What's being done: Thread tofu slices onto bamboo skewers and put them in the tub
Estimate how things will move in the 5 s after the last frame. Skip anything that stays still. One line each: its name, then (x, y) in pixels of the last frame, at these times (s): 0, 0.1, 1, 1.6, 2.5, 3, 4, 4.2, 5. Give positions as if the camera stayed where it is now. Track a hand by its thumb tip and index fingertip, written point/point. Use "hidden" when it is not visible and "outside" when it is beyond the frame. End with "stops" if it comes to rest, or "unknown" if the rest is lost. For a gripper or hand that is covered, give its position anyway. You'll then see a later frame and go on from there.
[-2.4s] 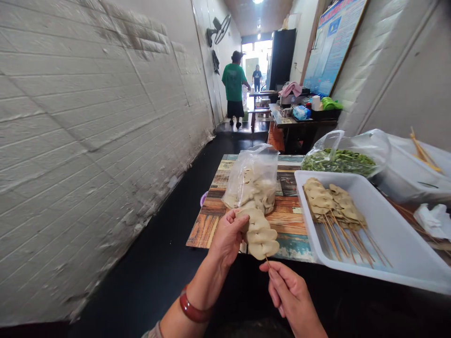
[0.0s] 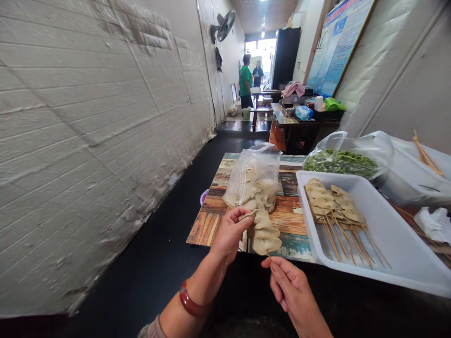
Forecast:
bamboo skewer of tofu slices: (264, 234) (265, 233) (257, 227) (259, 224) (261, 215) (256, 212) (259, 216) (260, 217) (264, 221)
left hand: (257, 217)/(252, 217) (258, 216)/(252, 217) (256, 208)/(256, 213) (258, 209)/(258, 216) (257, 222)/(263, 224) (256, 214)/(259, 212) (266, 223)/(266, 219) (267, 224)/(267, 221) (265, 216)/(264, 213)
right hand: (270, 261)/(262, 268) (271, 259)/(263, 267) (269, 259)/(257, 263) (268, 257)/(257, 263) (265, 245)/(259, 253) (263, 252)/(256, 258) (266, 251)/(260, 260) stops

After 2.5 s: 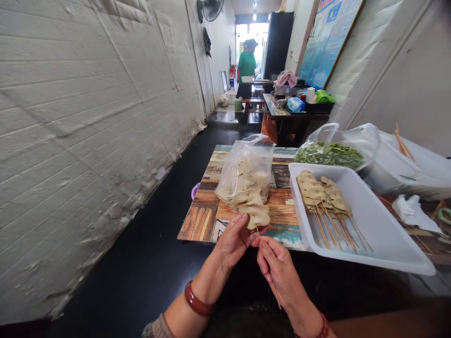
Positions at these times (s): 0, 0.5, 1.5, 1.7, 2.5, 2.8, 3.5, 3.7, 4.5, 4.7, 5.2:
bamboo skewer of tofu slices: (254, 209) (248, 206) (252, 210) (252, 211) (256, 215) (257, 217) (254, 219) stops
left hand: (249, 216)/(256, 218) (248, 209)/(251, 206) (258, 217)/(258, 213) (260, 218)/(259, 215) (257, 210)/(256, 207) (254, 208)/(255, 207) (247, 201)/(249, 201) (241, 196)/(243, 198) (250, 206)/(252, 205) (248, 203)/(250, 203) (251, 206)/(252, 204)
right hand: (258, 239)/(252, 247) (256, 246)/(248, 251) (259, 244)/(253, 253) (260, 245)/(253, 254) (262, 244)/(254, 254) (263, 247)/(255, 255) (261, 248)/(253, 257) (260, 249)/(252, 258) (259, 247)/(252, 255) stops

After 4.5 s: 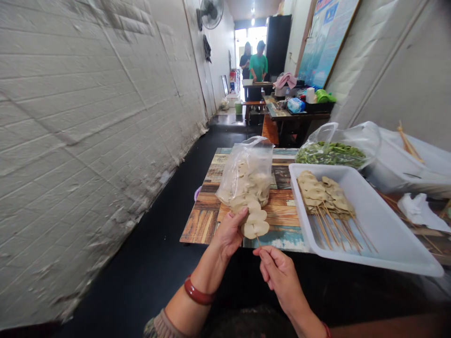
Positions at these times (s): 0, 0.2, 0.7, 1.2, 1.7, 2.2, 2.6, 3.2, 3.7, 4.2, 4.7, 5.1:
bamboo skewer of tofu slices: (253, 219) (252, 219) (253, 220) (252, 220) (251, 221) (255, 222) (259, 211) (263, 213) (268, 214) (268, 215) (262, 211) (265, 208)
left hand: (250, 208)/(253, 207) (248, 205)/(251, 205) (251, 208)/(252, 206) (247, 204)/(249, 204) (247, 200)/(248, 201) (251, 202)/(251, 201) (257, 211)/(262, 211) (270, 216)/(270, 217) (259, 204)/(266, 205) (258, 198)/(262, 197) (247, 198)/(255, 196) (252, 209)/(263, 207)
right hand: (260, 249)/(253, 257) (258, 250)/(252, 256) (259, 250)/(252, 257) (259, 249)/(252, 256) (258, 251)/(251, 259) (261, 251)/(254, 259) (265, 244)/(258, 251) (268, 244)/(260, 250) (273, 243)/(264, 250) stops

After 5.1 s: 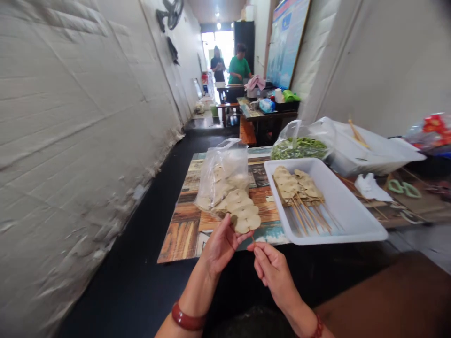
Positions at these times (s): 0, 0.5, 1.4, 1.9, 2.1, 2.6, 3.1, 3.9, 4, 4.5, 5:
bamboo skewer of tofu slices: (242, 211) (261, 194) (307, 173) (309, 178) (308, 176) (311, 165) (262, 191) (261, 199) (261, 198) (261, 195) (258, 192)
left hand: (230, 214)/(241, 211) (233, 214)/(244, 212) (238, 211)/(242, 210) (239, 211)/(243, 209) (239, 212)/(243, 210) (238, 212)/(242, 210) (237, 172)/(248, 172) (257, 173)/(257, 178) (257, 172)/(257, 178) (248, 172)/(256, 174) (271, 201)/(266, 191)
right hand: (254, 246)/(246, 252) (282, 232)/(273, 237) (322, 189)/(319, 197) (321, 198)/(322, 203) (320, 198)/(322, 203) (322, 192)/(322, 199) (279, 234)/(278, 241) (281, 239)/(273, 243) (280, 239)/(273, 242) (282, 234)/(275, 240) (279, 232)/(273, 239)

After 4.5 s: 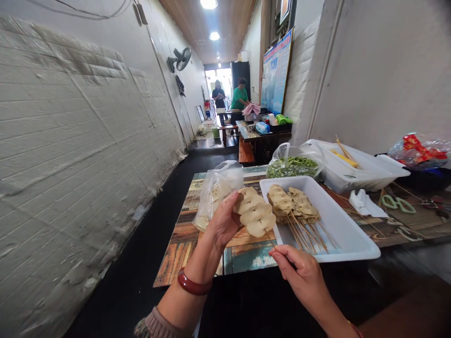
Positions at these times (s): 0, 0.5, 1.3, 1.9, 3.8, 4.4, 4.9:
bamboo skewer of tofu slices: (255, 213) (253, 210) (260, 208) (291, 196) (293, 201) stops
clear plastic bag of tofu slices: hidden hidden hidden hidden (221, 196) (223, 204) (222, 207)
left hand: (242, 192)/(250, 193) (262, 219)/(259, 209) (265, 212)/(265, 209) (251, 218)/(255, 215) (236, 219)/(240, 206) (221, 216)/(222, 199) (211, 235)/(215, 238)
right hand: (274, 251)/(270, 258) (272, 249)/(268, 257) (275, 247)/(272, 259) (309, 231)/(304, 236) (225, 205)/(220, 199) (240, 219)/(237, 203) (245, 244)/(241, 248)

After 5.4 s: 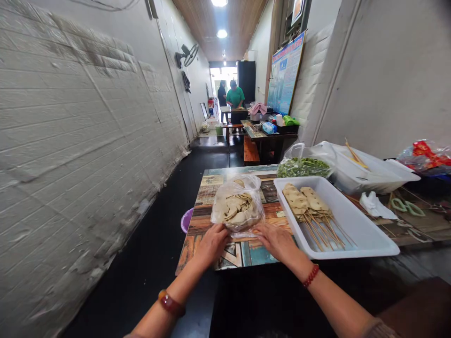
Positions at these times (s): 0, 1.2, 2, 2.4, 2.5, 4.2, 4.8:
clear plastic bag of tofu slices: (237, 206) (232, 206) (236, 204) (231, 199) (232, 198) (242, 200) (242, 200)
white rectangular plastic tub: (328, 216) (328, 216) (323, 213) (309, 221) (306, 219) (262, 166) (269, 165)
left hand: (227, 240)/(232, 240) (227, 187)/(223, 191) (236, 214)/(234, 205) (244, 220)/(242, 208) (243, 220)/(242, 209) (251, 171)/(250, 175) (258, 195)/(249, 187)

